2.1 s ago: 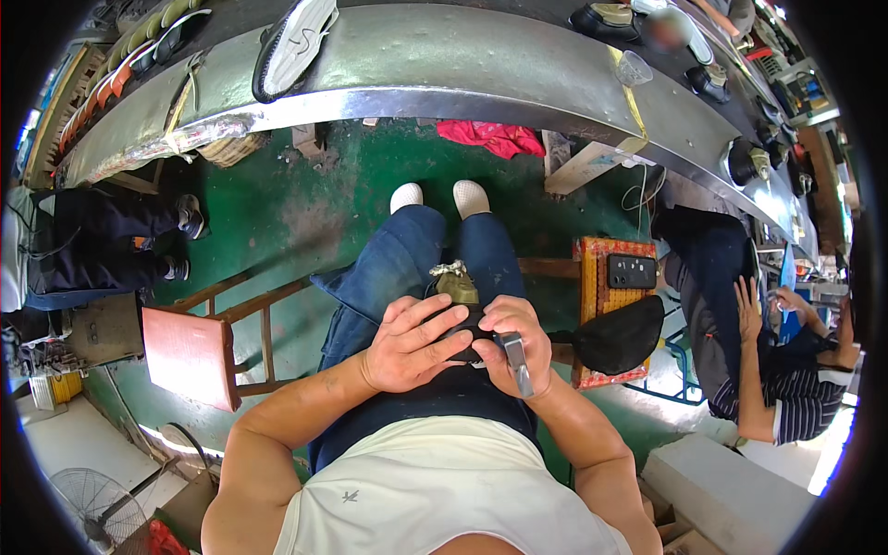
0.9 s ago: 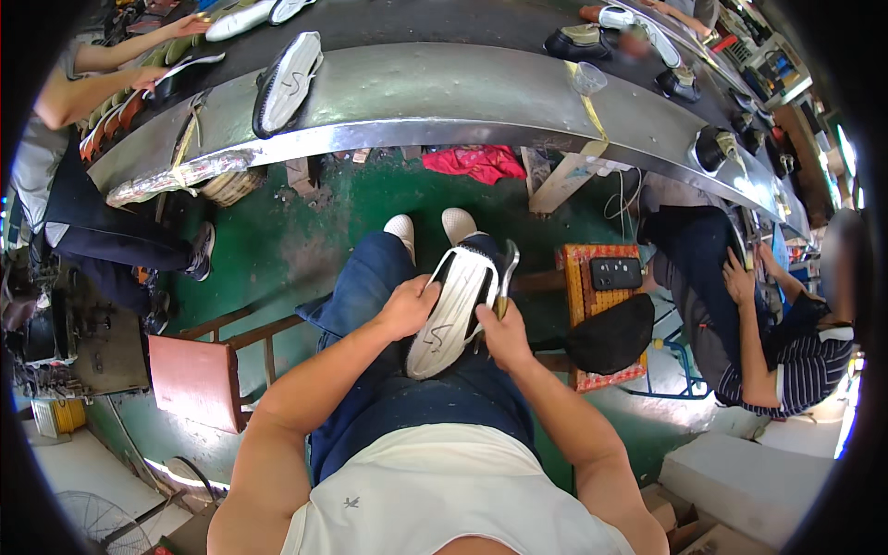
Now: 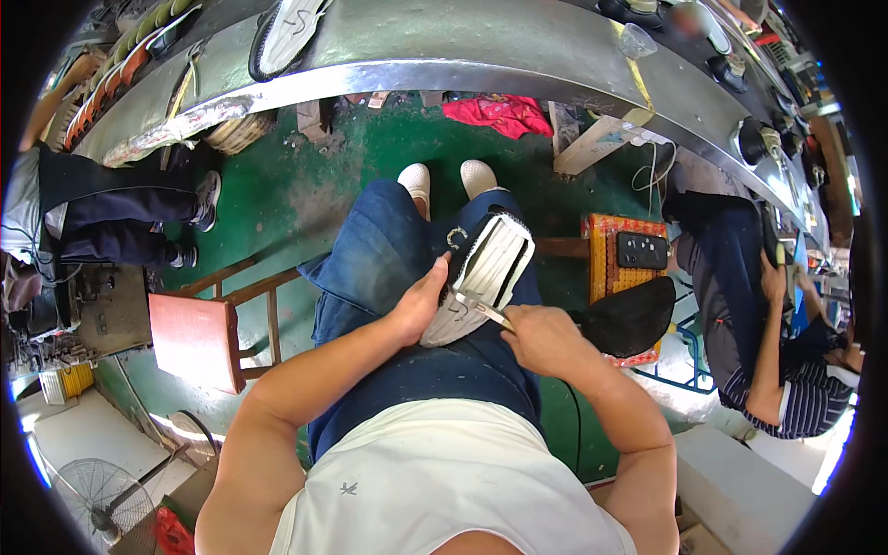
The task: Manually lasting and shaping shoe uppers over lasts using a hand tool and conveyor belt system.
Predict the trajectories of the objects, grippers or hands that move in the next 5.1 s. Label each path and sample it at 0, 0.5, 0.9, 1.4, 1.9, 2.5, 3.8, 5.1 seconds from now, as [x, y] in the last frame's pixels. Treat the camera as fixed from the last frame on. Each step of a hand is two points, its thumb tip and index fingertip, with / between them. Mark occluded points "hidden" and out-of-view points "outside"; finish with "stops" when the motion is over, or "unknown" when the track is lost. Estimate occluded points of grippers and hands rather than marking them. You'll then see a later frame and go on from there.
metal lasting pliers: [488, 311] [506, 292] [531, 255] [490, 295] [547, 289] [512, 296] [492, 283] [516, 297]
black shoe on last: [479, 280] [485, 273] [483, 278] [483, 275] [479, 248] [473, 283] [469, 279] [463, 284]
left hand: [452, 270]/[457, 261] [458, 276]/[460, 250] [471, 294]/[490, 263] [451, 320]/[440, 261] [503, 234]/[486, 184] [453, 269]/[451, 269] [471, 253]/[471, 236] [481, 263]/[475, 257]
right hand: [511, 338]/[515, 319] [521, 323]/[528, 304] [535, 285]/[535, 281] [501, 318]/[511, 315] [531, 322]/[528, 313] [523, 327]/[525, 293] [483, 312]/[482, 313] [526, 329]/[531, 328]

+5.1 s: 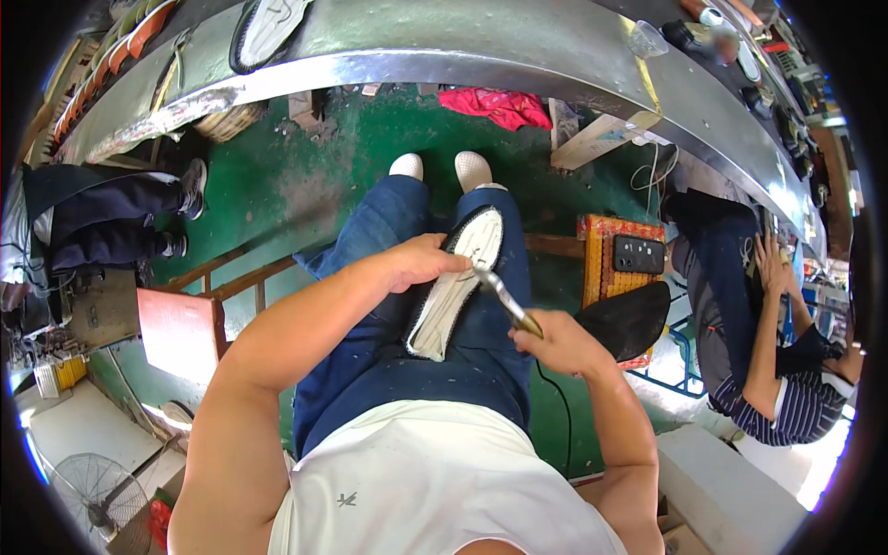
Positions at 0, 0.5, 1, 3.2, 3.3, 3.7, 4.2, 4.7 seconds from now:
metal lasting pliers: [508, 301] [472, 311] [474, 332] [520, 257] [519, 255] [509, 271] [470, 282] [465, 268]
black shoe on last: [454, 284] [457, 288] [459, 288] outside stops
black shoe on last: [269, 31] [269, 31] [269, 31] [269, 31] [269, 31] [296, 76] [422, 262] [426, 261]
left hand: [472, 265]/[466, 256] [477, 269]/[468, 257] [470, 278]/[462, 255] outside outside outside [419, 228]/[427, 185] [417, 215]/[427, 179]
right hand: [517, 335]/[522, 332] [502, 342]/[497, 298] [488, 361]/[493, 345] [531, 261]/[507, 279] [531, 258]/[507, 277] [513, 285]/[499, 296] [467, 330]/[462, 313] [461, 299]/[449, 292]

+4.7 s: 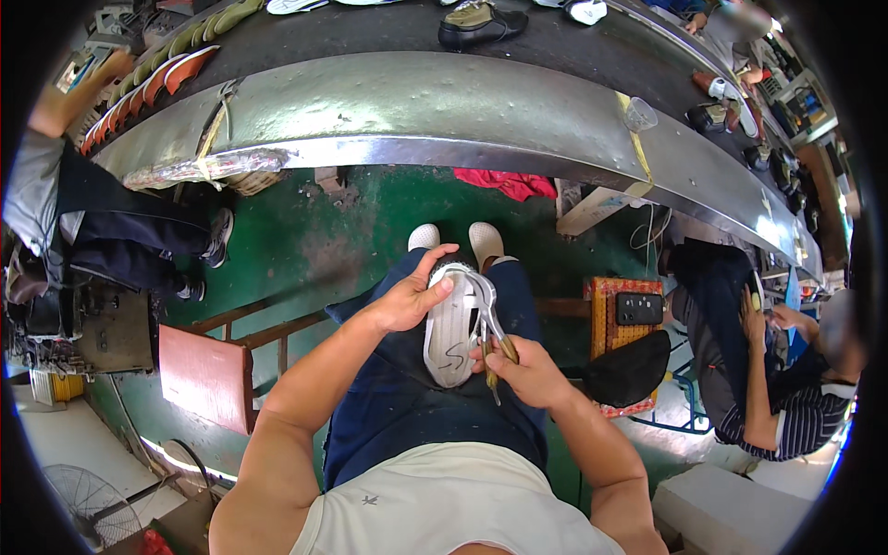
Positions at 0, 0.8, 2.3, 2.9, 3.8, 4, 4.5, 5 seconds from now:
metal lasting pliers: [491, 329] [492, 286] hidden [503, 412] stops
black shoe on last: [455, 323] [461, 312] [473, 344] [490, 321] [483, 328] [482, 319] [483, 288] [483, 325]
left hand: [453, 283]/[459, 251] [452, 282]/[473, 239] [445, 316]/[450, 291] [497, 358]/[481, 267] [495, 359]/[488, 312] [492, 349]/[486, 299] [476, 322]/[463, 260] [479, 314]/[473, 304]
right hand: [489, 355]/[477, 349] [498, 316]/[497, 301] [496, 341]/[475, 352] [512, 317]/[496, 344] [499, 308]/[487, 285] [493, 304]/[487, 275] [496, 349]/[517, 299] [520, 430]/[520, 406]

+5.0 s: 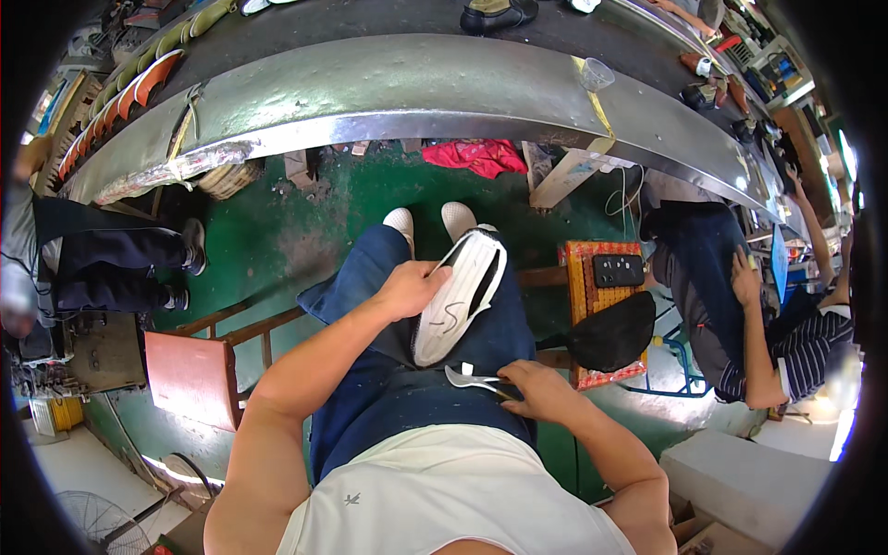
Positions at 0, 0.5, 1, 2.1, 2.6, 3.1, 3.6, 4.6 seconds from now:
metal lasting pliers: [483, 383] [491, 330] [468, 333] [484, 279] [531, 312] [528, 317] [490, 319] [498, 327]
black shoe on last: [458, 297] [466, 301] [464, 296] [462, 300] [463, 278] [447, 300] [461, 312] [462, 313]
left hand: [450, 283]/[444, 275] [440, 335]/[448, 280] [425, 280]/[440, 280] [439, 315]/[424, 288] [424, 315]/[421, 256] [487, 250]/[473, 228] [445, 306]/[439, 311] [473, 294]/[460, 281]
right hand: [505, 401]/[502, 375] [510, 355]/[507, 338] [482, 357]/[486, 343] [492, 306]/[500, 303] [532, 323]/[519, 329] [519, 348]/[515, 335] [503, 352]/[503, 348] [505, 344]/[488, 350]

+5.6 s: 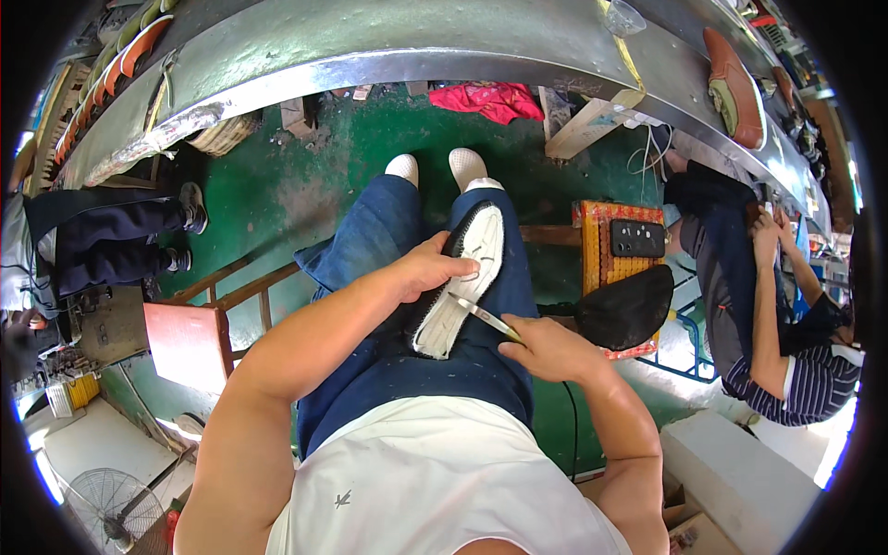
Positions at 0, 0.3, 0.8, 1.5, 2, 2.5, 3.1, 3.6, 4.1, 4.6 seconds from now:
metal lasting pliers: [488, 318] [489, 323] [470, 334] [487, 343] [486, 294] [476, 319] [594, 210] [669, 71] [665, 76] [666, 84]
black shoe on last: [459, 280] [460, 282] [461, 281] [470, 284] [468, 282] [465, 277] [412, 81] outside outside outside
left hand: [479, 267]/[465, 244] [478, 274]/[461, 243] [463, 281]/[452, 243] [468, 303]/[452, 241] [461, 305]/[436, 242] [447, 329]/[429, 258] [344, 89]/[423, 106] outside outside outside
right hand: [505, 344]/[507, 328] [503, 347]/[509, 342] [486, 355]/[505, 346] [505, 363]/[519, 354] [494, 312]/[508, 315] [485, 338]/[500, 336] [585, 235]/[588, 232] [671, 88]/[688, 86] [668, 92]/[686, 87] [667, 97]/[684, 87]

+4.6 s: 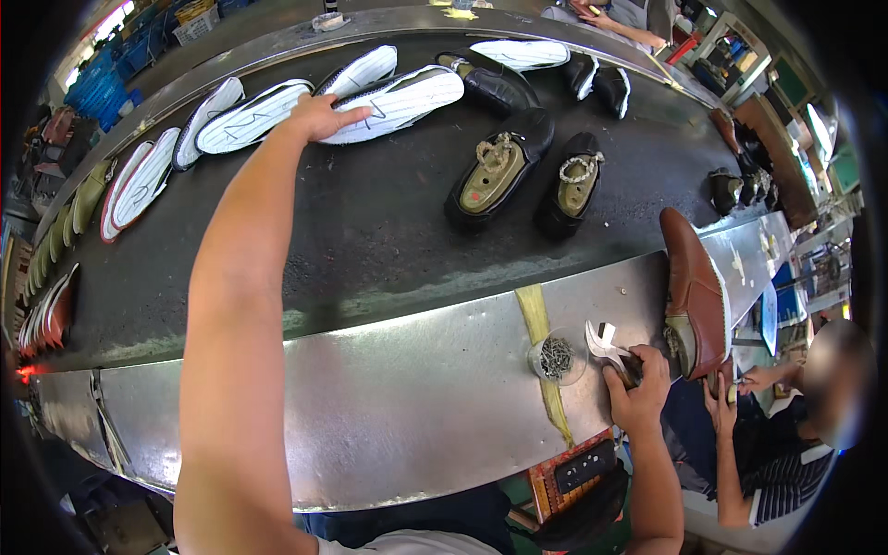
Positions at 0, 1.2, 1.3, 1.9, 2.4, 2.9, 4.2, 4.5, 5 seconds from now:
metal lasting pliers: [612, 354] [618, 314] [628, 329] outside outside outside [459, 534] outside outside
black shoe on last: [393, 105] [258, 415] [263, 442] outside outside outside [422, 551] [429, 551] [424, 543]
black shoe on last: [357, 74] [185, 357] stops
left hand: [373, 114]/[336, 104] [299, 405]/[272, 331] [301, 437]/[269, 358] outside/[373, 544] outside/[372, 544] outside/[380, 542] outside/[401, 538] outside/[393, 544] [390, 553]/[392, 534]
right hand: [612, 373]/[634, 353] [616, 343]/[639, 325] [622, 362]/[644, 345] outside outside outside outside/[457, 543] outside outside

